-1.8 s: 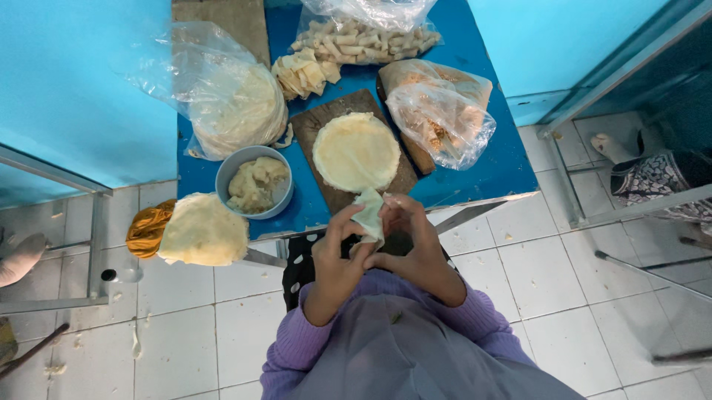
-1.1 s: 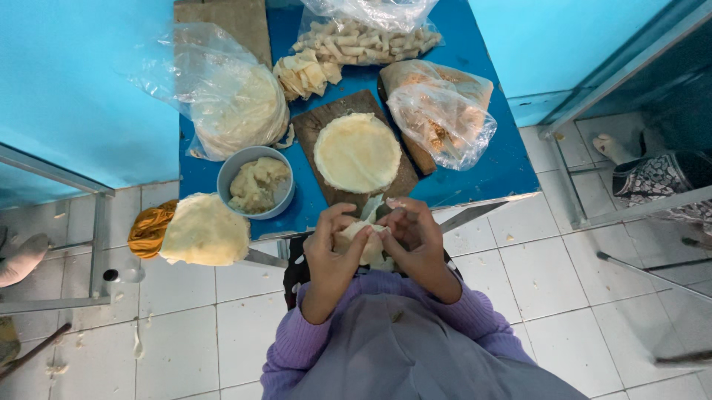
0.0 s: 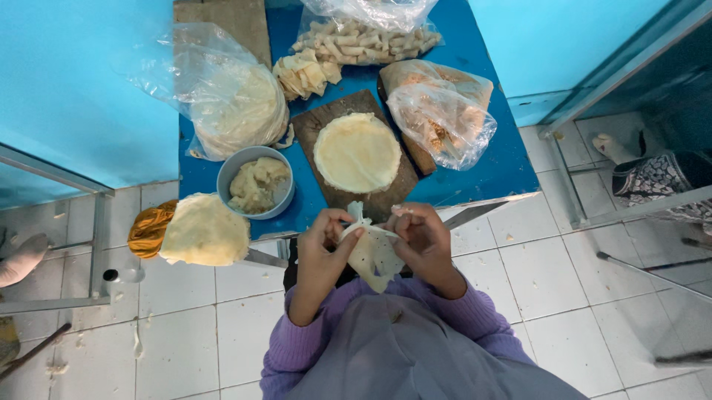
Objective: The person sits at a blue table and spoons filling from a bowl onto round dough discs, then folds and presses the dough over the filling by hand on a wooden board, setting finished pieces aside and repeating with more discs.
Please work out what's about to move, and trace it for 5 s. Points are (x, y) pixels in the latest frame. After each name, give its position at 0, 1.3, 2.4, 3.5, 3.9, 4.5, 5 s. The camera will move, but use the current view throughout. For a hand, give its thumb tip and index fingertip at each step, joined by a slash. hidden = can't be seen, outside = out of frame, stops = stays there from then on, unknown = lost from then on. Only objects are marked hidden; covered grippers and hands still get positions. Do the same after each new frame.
thin round dough wrapper: (370, 251) (365, 233) (331, 220) (367, 196) (359, 164) (361, 164) (358, 172)
thin round dough wrapper: (377, 253) (376, 229) (493, 217) (496, 164) stops
left hand: (360, 229)/(348, 221) (339, 226)/(328, 235) (278, 207)/(277, 218) (351, 186)/(341, 170) (323, 145)/(318, 134) (364, 194)/(357, 169) (353, 177)/(346, 173)
right hand: (390, 239)/(397, 209) (396, 222)/(407, 189) (526, 200)/(556, 175) (383, 181)/(374, 138) (372, 139)/(363, 107) (362, 156)/(355, 120) (372, 162)/(359, 134)

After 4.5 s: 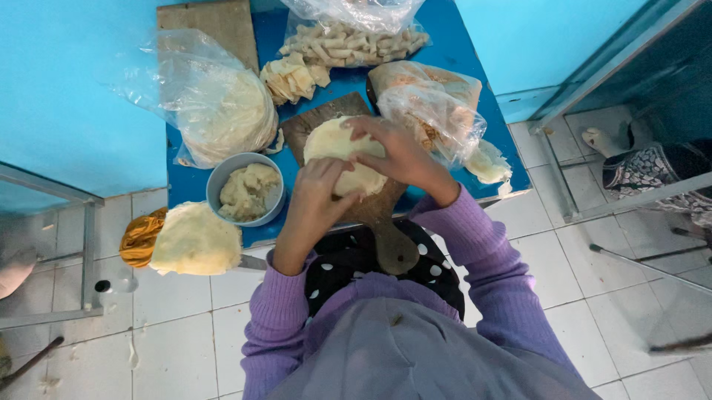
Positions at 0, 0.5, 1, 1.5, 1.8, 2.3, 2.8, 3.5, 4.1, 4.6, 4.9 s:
thin round dough wrapper: (487, 162) (487, 162) (487, 162) (487, 162) (487, 162) (487, 162) (487, 162) (479, 164) (434, 215) (393, 192) (352, 138)
left hand: (357, 196)/(349, 171) (346, 180)/(338, 176) (353, 199)/(351, 189) (346, 202)/(339, 199) (348, 171)/(344, 154) (315, 142)/(311, 134) (314, 131)/(308, 120) (360, 161)/(346, 131) (424, 214)/(430, 181) (385, 193)/(379, 168) (323, 104)/(320, 102)
right hand: (354, 159)/(345, 123) (364, 164)/(350, 137) (365, 169)/(353, 142) (368, 201)/(351, 180) (374, 187)/(360, 164) (365, 137)/(359, 108) (372, 130)/(369, 95) (489, 150)/(489, 124) (449, 200)/(444, 165) (417, 179)/(402, 135) (379, 89)/(371, 54)

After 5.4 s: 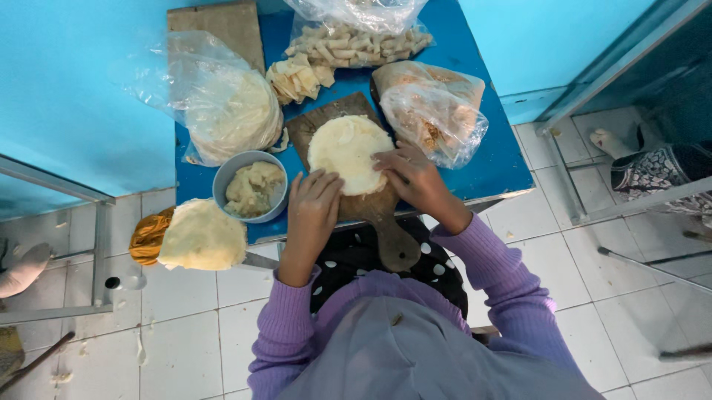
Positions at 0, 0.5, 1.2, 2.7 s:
thin round dough wrapper: (350, 154) (371, 167) (356, 155) (351, 151)
left hand: (337, 194)/(340, 182) (339, 160)/(337, 155) (315, 142)/(311, 131) (384, 174)/(380, 141)
right hand: (386, 171)/(380, 167) (402, 127)/(397, 103) (354, 116)/(341, 90) (409, 162)/(404, 137)

